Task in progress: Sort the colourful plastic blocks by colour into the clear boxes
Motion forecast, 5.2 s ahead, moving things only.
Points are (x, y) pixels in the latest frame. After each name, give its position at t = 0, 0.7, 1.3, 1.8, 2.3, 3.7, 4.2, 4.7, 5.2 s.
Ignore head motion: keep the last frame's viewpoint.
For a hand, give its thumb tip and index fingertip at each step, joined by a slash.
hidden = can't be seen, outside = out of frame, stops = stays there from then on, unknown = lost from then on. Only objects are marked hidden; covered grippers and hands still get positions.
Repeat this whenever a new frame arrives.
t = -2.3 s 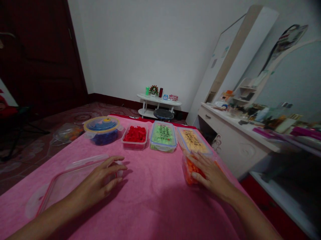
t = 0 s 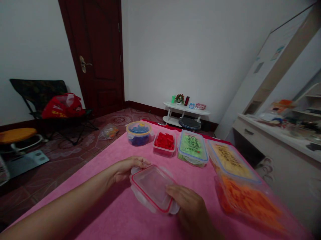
clear lid with red rim: (154, 188) (172, 186) (179, 185) (164, 168) (165, 167) (128, 148) (109, 168) (94, 185) (87, 189)
small clear rectangular box: (165, 143) (165, 143) (157, 156) (159, 170) (159, 171) (160, 170) (161, 170) (175, 179) (185, 168)
bunch of red blocks: (165, 141) (165, 141) (156, 155) (160, 167) (162, 168) (159, 169) (160, 168) (175, 180) (185, 180)
left hand: (148, 165)/(150, 164) (158, 142)/(155, 150) (152, 163)/(145, 175) (149, 164)/(148, 166) (151, 168)/(154, 165) (112, 159)/(111, 152) unknown

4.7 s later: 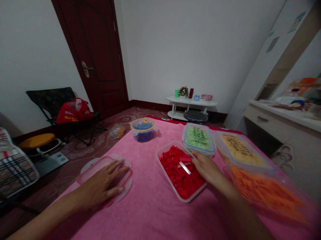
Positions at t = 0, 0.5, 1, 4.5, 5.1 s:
small clear rectangular box: (182, 171) (191, 159) (188, 163) (171, 136) (171, 136)
round lid with yellow rim: (143, 125) (143, 125) (143, 125) (78, 193) (96, 186)
bunch of red blocks: (182, 171) (189, 171) (187, 183) stops
bunch of blue blocks: (144, 134) (144, 134) (144, 134) (144, 134) (142, 128)
left hand: (119, 187)/(130, 169) (102, 216)/(116, 182) (96, 215)/(112, 194) (115, 179)/(120, 168) (139, 136)/(143, 135)
right hand: (195, 157)/(189, 157) (203, 158)/(192, 146) (202, 169)/(184, 151) (155, 191)/(149, 176) (167, 195)/(159, 191)

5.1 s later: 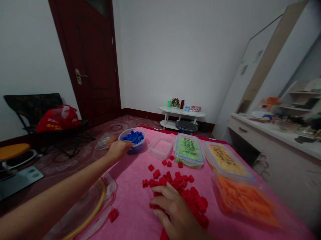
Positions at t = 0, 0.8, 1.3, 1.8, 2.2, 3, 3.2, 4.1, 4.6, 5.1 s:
round clear tub: (133, 141) (209, 201) (202, 192) (184, 169) (148, 132) (140, 142) stops
blue-rimmed lid with lettering: (189, 148) (189, 148) (189, 148) (189, 148) (189, 148) (187, 146) (187, 146) (236, 136) (266, 190) outside
bunch of blue blocks: (133, 139) (208, 203) (202, 196) (188, 198) (189, 193) stops
left hand: (130, 148)/(134, 146) (184, 190)/(183, 188) (177, 171)/(178, 174) (162, 166)/(164, 165) (142, 135)/(141, 136) (143, 150)/(146, 147) (151, 154)/(156, 145) (146, 186)/(153, 177) (134, 190)/(143, 179) (140, 195)/(149, 185)
right hand: (157, 211)/(149, 207) (216, 178)/(201, 167) (215, 157)/(204, 156) (215, 156)/(201, 156) (212, 157)/(201, 158) (195, 166)/(188, 151) (195, 164)/(187, 152) (266, 157)/(269, 154) unknown

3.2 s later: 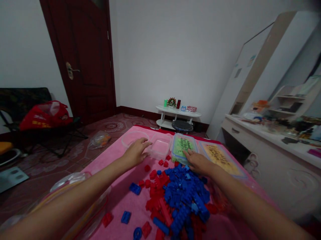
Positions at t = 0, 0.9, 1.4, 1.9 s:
blue-rimmed lid with lettering: (184, 146) (231, 137) (258, 189) outside
left hand: (148, 154)/(153, 144) (142, 188)/(150, 178) (130, 192)/(140, 181) (136, 197)/(146, 186)
right hand: (191, 164)/(183, 152) (258, 158)/(262, 155) unknown

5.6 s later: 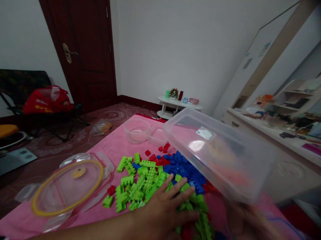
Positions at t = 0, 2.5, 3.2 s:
long clear rectangular box: (218, 153) (179, 140) (179, 140)
bunch of green blocks: (148, 185) (145, 179) (145, 179)
left hand: (185, 235)/(201, 215) (184, 216)/(194, 190) (182, 215)/(194, 190)
right hand: (238, 198)/(236, 191) (210, 157)/(213, 153) (211, 149)/(220, 154)

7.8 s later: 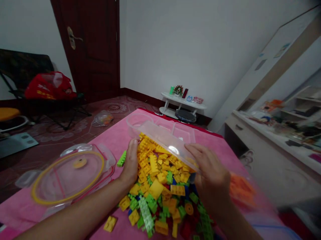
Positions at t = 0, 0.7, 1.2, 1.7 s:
long clear rectangular box: (168, 143) (190, 148) (227, 130) (217, 150)
bunch of yellow blocks: (158, 170) (163, 177) stops
right hand: (203, 166)/(187, 148) (228, 175)/(217, 159) (248, 145)/(252, 137) (240, 148)/(238, 155)

